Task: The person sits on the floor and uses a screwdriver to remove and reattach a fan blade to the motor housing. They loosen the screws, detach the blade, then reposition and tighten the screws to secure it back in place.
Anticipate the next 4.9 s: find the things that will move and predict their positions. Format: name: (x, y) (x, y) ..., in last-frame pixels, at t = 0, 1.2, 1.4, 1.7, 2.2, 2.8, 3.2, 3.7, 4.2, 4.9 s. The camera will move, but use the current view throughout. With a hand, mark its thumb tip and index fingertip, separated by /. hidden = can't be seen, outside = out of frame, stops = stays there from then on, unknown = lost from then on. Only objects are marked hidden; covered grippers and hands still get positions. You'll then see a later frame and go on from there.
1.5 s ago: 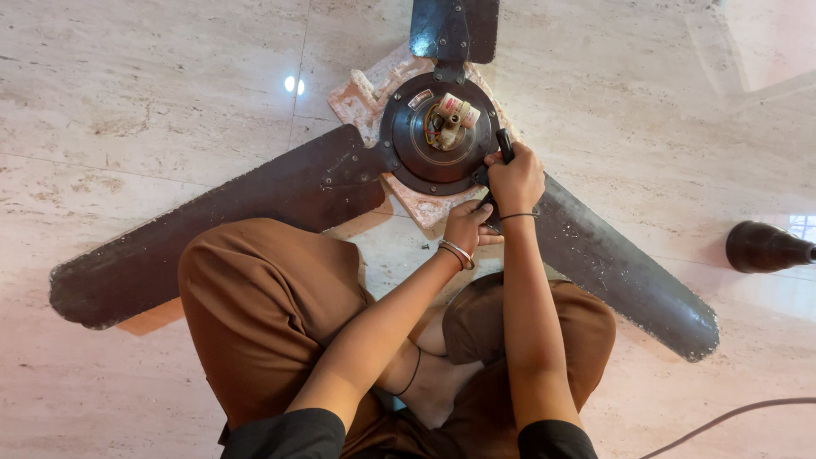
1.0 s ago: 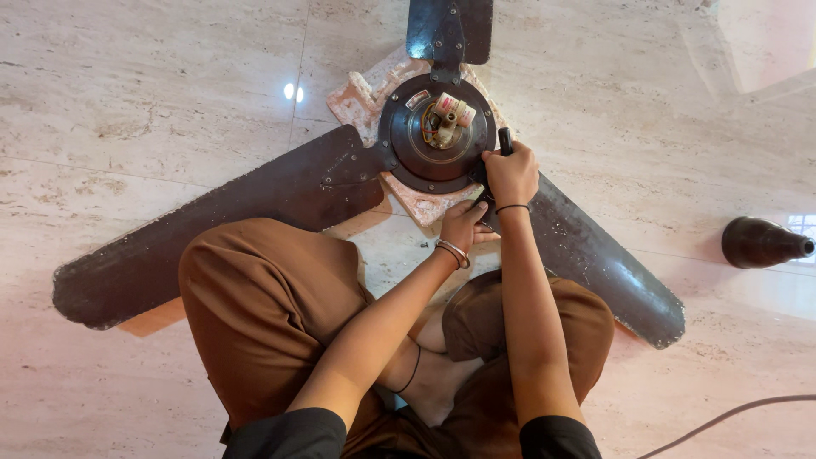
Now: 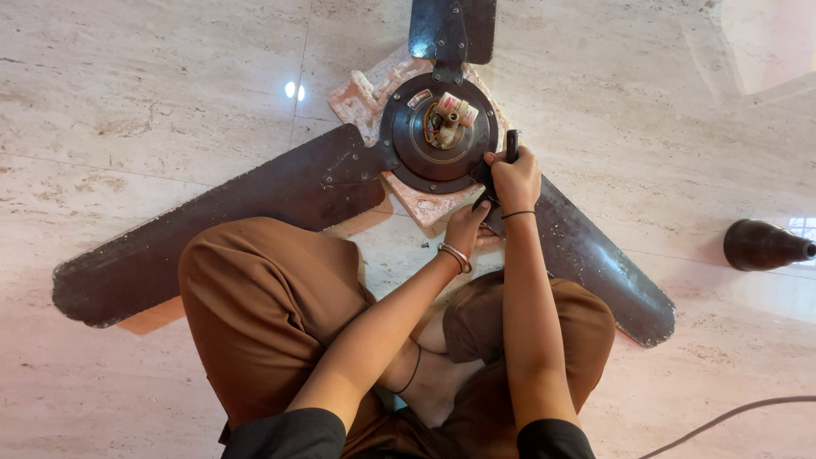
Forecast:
black-handled screwdriver: (511, 147) (539, 136) (532, 141) (528, 144) (526, 142) (522, 145) (520, 144) (511, 148) (511, 145) (512, 154)
dark brown fan blade: (588, 256) (586, 257) (586, 258) (599, 260) (608, 267) stops
right hand: (490, 156)/(501, 163) (534, 136)/(545, 125) (531, 142)/(539, 134) (525, 144)/(534, 139) (526, 144)/(531, 134) (526, 147)/(525, 135) (521, 146)/(537, 109) (516, 142)/(521, 121) (526, 139)/(526, 121) (509, 138)/(525, 133)

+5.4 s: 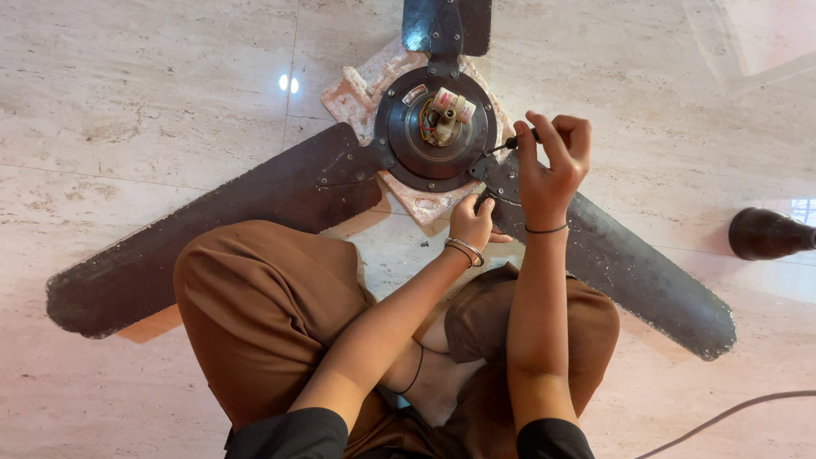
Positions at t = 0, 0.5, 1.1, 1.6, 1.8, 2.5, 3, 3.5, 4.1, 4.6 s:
right hand: (518, 127)/(531, 111) (530, 126)/(539, 114) (523, 133)/(530, 121) (545, 123)/(557, 124) (545, 122)/(557, 126) (542, 121)/(555, 127) (531, 125)/(543, 114) (538, 128)/(547, 109) (536, 131)/(543, 112) (534, 132)/(539, 115)

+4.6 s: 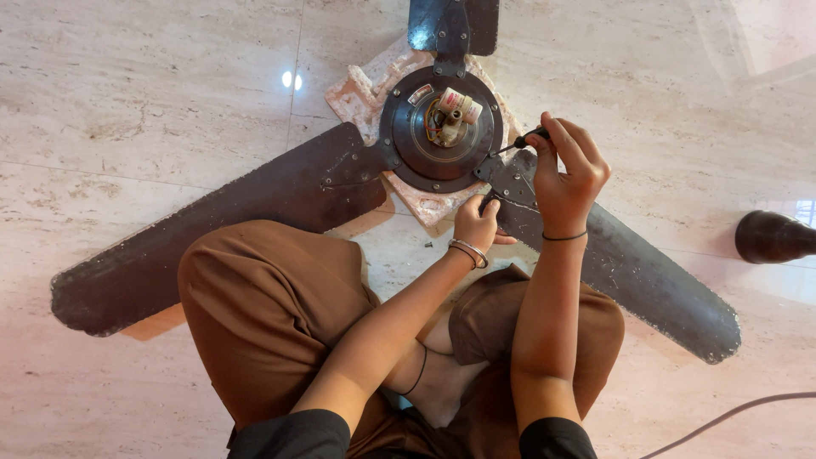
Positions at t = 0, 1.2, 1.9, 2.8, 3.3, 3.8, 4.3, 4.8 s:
dark brown fan blade: (620, 263) (619, 263) (616, 263) (616, 262) (616, 262) (617, 262) (622, 241) (546, 237)
right hand: (539, 132)/(545, 115) (534, 135)/(539, 118) (527, 133)/(531, 120) (522, 134)/(528, 110) (532, 143)/(528, 116) (508, 161)/(512, 163) (500, 158)/(503, 164) (505, 148)/(502, 151)

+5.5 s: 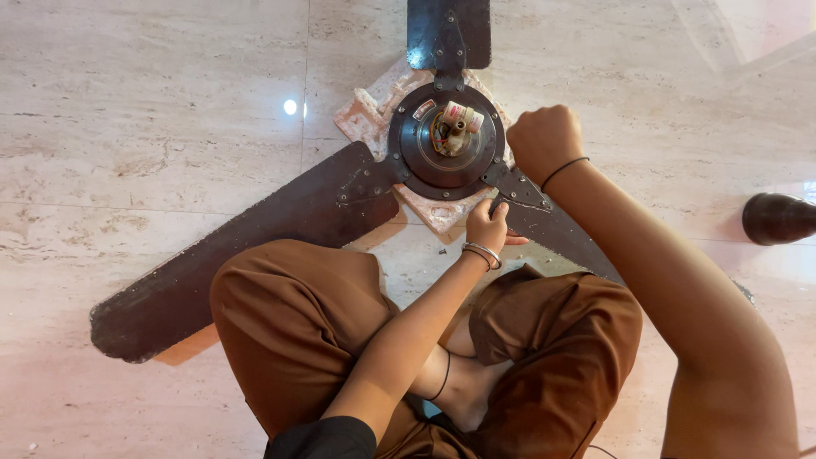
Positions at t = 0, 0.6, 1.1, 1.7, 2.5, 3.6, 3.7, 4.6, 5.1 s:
black-handled screwdriver: hidden (521, 155) (533, 145) (531, 147) hidden (564, 215) (573, 223) (620, 221) (530, 225)
dark brown fan blade: (580, 245) (590, 242) (597, 243) (598, 244) hidden (639, 234) (641, 236) (651, 227) (651, 227)
left hand: (505, 203)/(508, 206) (505, 203)/(510, 210) (507, 202)/(512, 209) (507, 202)/(513, 207) (505, 203)/(510, 207) (508, 200)/(512, 201) (508, 200)/(514, 203) (485, 209)/(487, 212) (412, 221)/(414, 223)
right hand: (532, 147)/(536, 155) (522, 134)/(554, 160) (530, 127)/(566, 153) (528, 127)/(562, 151) (509, 152)/(512, 157) (568, 218)/(562, 246) (562, 226)/(562, 248) (612, 222)/(595, 233) (523, 236)/(527, 233)

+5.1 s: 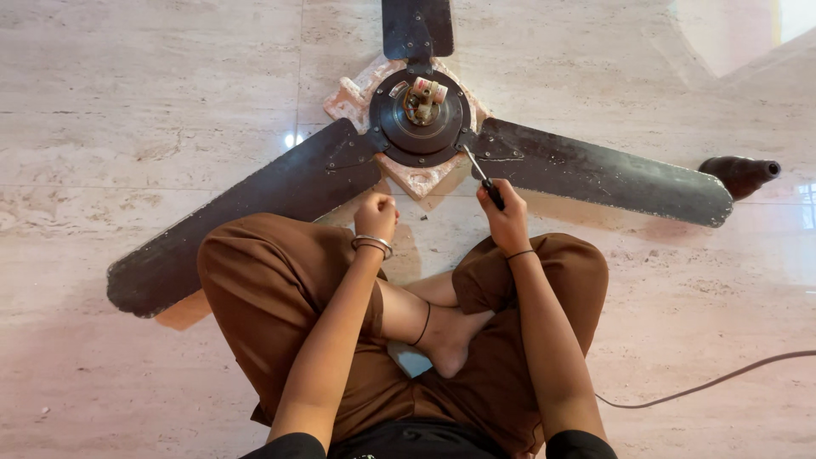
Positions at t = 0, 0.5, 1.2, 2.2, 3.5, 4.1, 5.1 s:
black-handled screwdriver: (486, 182) (514, 174) (454, 196) (484, 185) (551, 189) (526, 202) (480, 211)
left hand: (391, 200)/(394, 204) (427, 228)/(431, 218) (442, 213)/(438, 209) (414, 204)/(416, 187) (403, 207)/(410, 191) (416, 195)/(416, 185) (442, 282)/(441, 273)
right hand: (481, 191)/(486, 191) (503, 182)/(503, 188) (451, 213)/(452, 208) (478, 200)/(477, 195) (536, 198)/(540, 193) (515, 211)/(520, 203) (473, 227)/(474, 215)

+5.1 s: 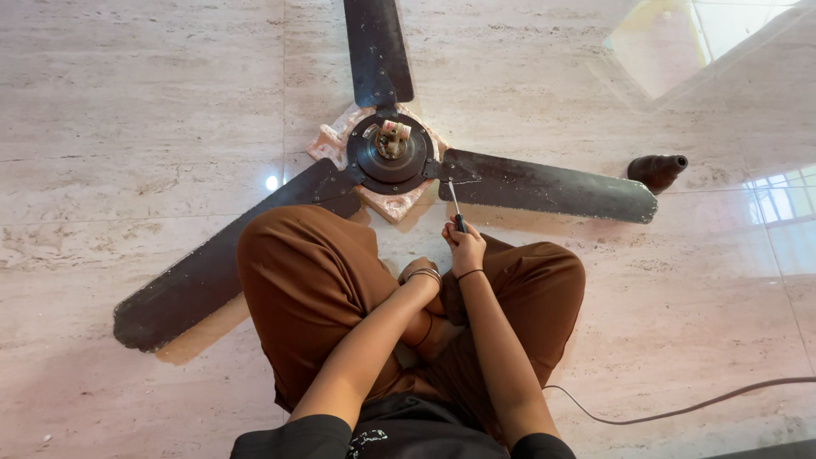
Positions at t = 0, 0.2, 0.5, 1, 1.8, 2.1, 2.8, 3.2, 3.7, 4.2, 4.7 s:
black-handled screwdriver: (458, 214) (472, 211) (486, 203) (484, 202) (483, 192) (478, 189) (435, 167) (471, 152) (523, 148) (516, 152) (518, 157)
left hand: (430, 283)/(428, 276) (430, 277)/(426, 272) (435, 225)/(431, 230) (449, 214)/(450, 215) (441, 210)/(444, 211) (441, 211)/(445, 212) (440, 214)/(445, 211) (436, 217)/(441, 219) (458, 234)/(467, 221) (454, 248)/(455, 243) (431, 182)/(423, 177)
right hand: (452, 229)/(452, 219) (463, 223)/(465, 214) (478, 212)/(479, 206) (477, 209)/(479, 202) (476, 200)/(477, 194) (472, 196)/(472, 192) (433, 177)/(441, 167) (467, 162)/(466, 159) (517, 149)/(519, 144) (511, 153)/(514, 147) (514, 152)/(514, 149)

